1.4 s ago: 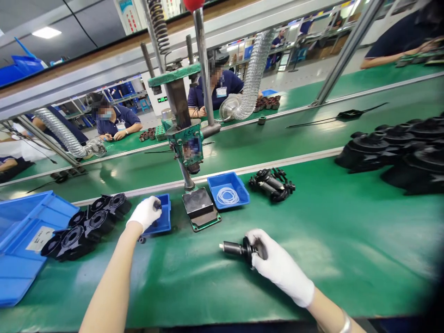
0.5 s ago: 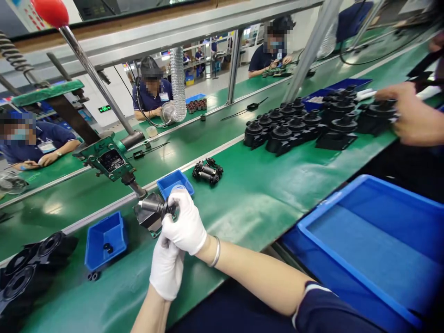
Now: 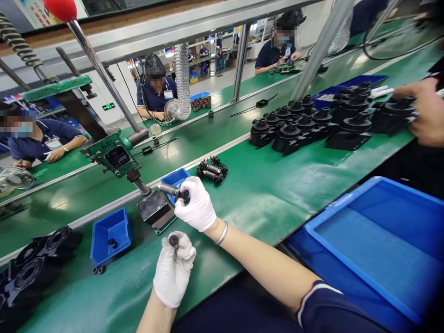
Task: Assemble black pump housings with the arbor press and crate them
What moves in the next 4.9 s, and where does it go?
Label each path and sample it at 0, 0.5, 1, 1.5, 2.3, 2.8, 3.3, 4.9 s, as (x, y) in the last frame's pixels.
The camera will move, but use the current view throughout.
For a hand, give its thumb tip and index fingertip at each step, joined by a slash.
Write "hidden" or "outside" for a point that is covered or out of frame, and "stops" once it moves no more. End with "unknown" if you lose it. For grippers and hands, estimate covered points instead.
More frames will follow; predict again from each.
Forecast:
black impeller rotor with metal shaft: (175, 192) (169, 210) (188, 208) (187, 232) (182, 239) (184, 235) (177, 240) hidden
small black bushing: (173, 240) (166, 238) (159, 236) (161, 237) (163, 237) (164, 237) (156, 243) hidden
black pump housing: (62, 242) (62, 242) (62, 242) (62, 242) (62, 242) (62, 242) (62, 242) (148, 256)
left hand: (167, 238)/(176, 241) (178, 236)/(181, 234) (152, 232)/(162, 236) (155, 235)/(164, 237) (165, 236)/(167, 237) (166, 250)/(157, 220) (157, 250)/(155, 223) (166, 264)/(150, 252)
right hand: (183, 202)/(181, 194) (178, 217)/(175, 208) (198, 211)/(197, 201) (202, 233)/(198, 224) (201, 249)/(194, 251) (194, 239)/(195, 230) (186, 241)/(188, 232) unknown

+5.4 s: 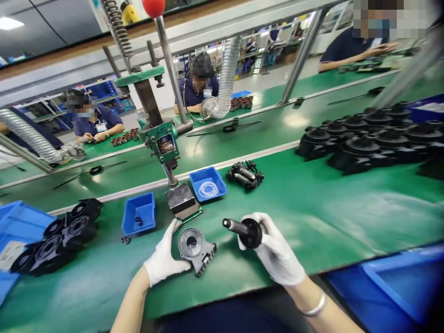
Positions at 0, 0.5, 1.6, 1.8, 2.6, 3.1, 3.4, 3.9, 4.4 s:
black impeller rotor with metal shaft: (243, 230) (236, 236) (244, 234) (229, 248) (221, 253) (212, 239) (212, 238) (213, 235) (214, 232)
small black bushing: (226, 223) (220, 229) (231, 224) (209, 244) hidden hidden hidden hidden hidden
black pump housing: (195, 248) (198, 250) (197, 248) (187, 247) (202, 254) (212, 245) (209, 243) (212, 240) (213, 241)
left hand: (184, 263)/(174, 220) (195, 261)/(194, 230) (201, 241)/(198, 240) (170, 229)/(176, 226) (198, 251)/(201, 240) (198, 224)/(202, 218) (222, 256)/(198, 214) (223, 255)/(199, 216) (207, 259)/(192, 221)
right hand: (257, 230)/(254, 223) (250, 239)/(250, 230) (264, 239)/(261, 228) (243, 255)/(250, 242) (231, 264)/(228, 246) (214, 252)/(207, 230) (225, 235)/(216, 228) (222, 241)/(214, 222) (209, 264)/(203, 239)

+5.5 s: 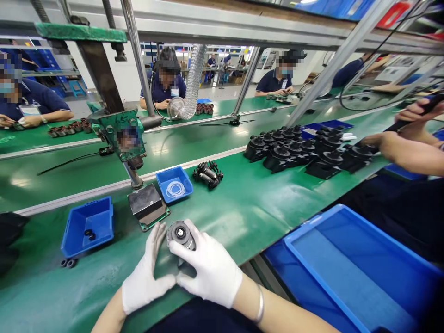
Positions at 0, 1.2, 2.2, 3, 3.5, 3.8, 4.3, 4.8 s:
white O-ring seal: hidden hidden hidden (182, 196) (181, 207) (173, 231) hidden hidden
left hand: (174, 269)/(157, 225) (191, 245)/(167, 212) unknown
right hand: (183, 272)/(173, 242) (201, 197)/(195, 205) (175, 182)/(175, 181) (191, 193)/(186, 191) (190, 205)/(187, 205) (181, 226)/(178, 230) (183, 265)/(186, 247) (199, 227)/(188, 222)

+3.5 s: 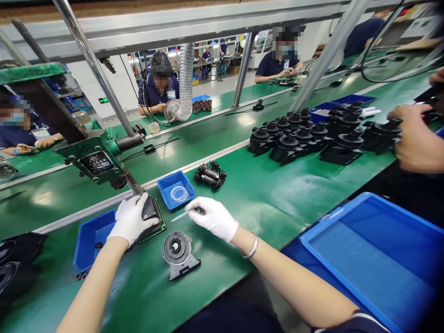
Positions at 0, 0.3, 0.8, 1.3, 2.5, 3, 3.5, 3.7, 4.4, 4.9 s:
black impeller rotor with metal shaft: (176, 247) (176, 247) (177, 248) (178, 243) hidden hidden (177, 243) (180, 244) (187, 242) hidden
black pump housing: (179, 253) (179, 253) (178, 258) (180, 250) hidden hidden (180, 251) (182, 252) (189, 249) (182, 260)
white O-ring seal: (180, 216) (174, 242) hidden hidden hidden hidden hidden hidden hidden hidden
black pump cover with spouts: hidden hidden hidden hidden hidden hidden (236, 235) (231, 231) (214, 230) (181, 240)
left hand: (154, 218)/(147, 196) (167, 256)/(170, 243) (166, 272)/(171, 267) (189, 258)/(166, 225) unknown
right hand: (190, 214)/(186, 214) (183, 236)/(179, 240) (187, 277)/(190, 258) (199, 237)/(188, 232) (433, 243)/(409, 240) unknown

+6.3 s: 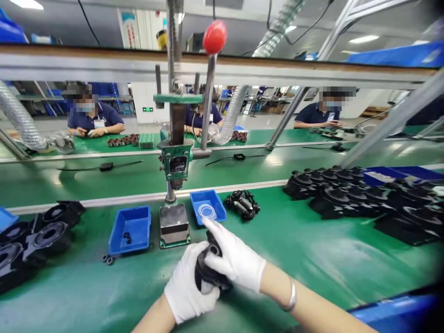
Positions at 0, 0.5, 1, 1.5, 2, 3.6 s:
black pump housing: (208, 277) (174, 210) (172, 209) (170, 210) (167, 211) (220, 295)
black pump cover with spouts: (213, 256) (176, 199) (174, 199) (173, 200) (168, 201) (215, 282)
arbor press lever with red knob: (210, 91) (200, 100) (220, 129) (224, 168) hidden (194, 93)
left hand: (209, 289)/(206, 245) (183, 216)/(173, 190) (180, 215)/(171, 190) (178, 215)/(168, 191) (174, 217)/(165, 192) (213, 296)/(220, 270)
right hand: (207, 253)/(204, 221) outside/(197, 15) (319, 3)/(279, 108) unknown

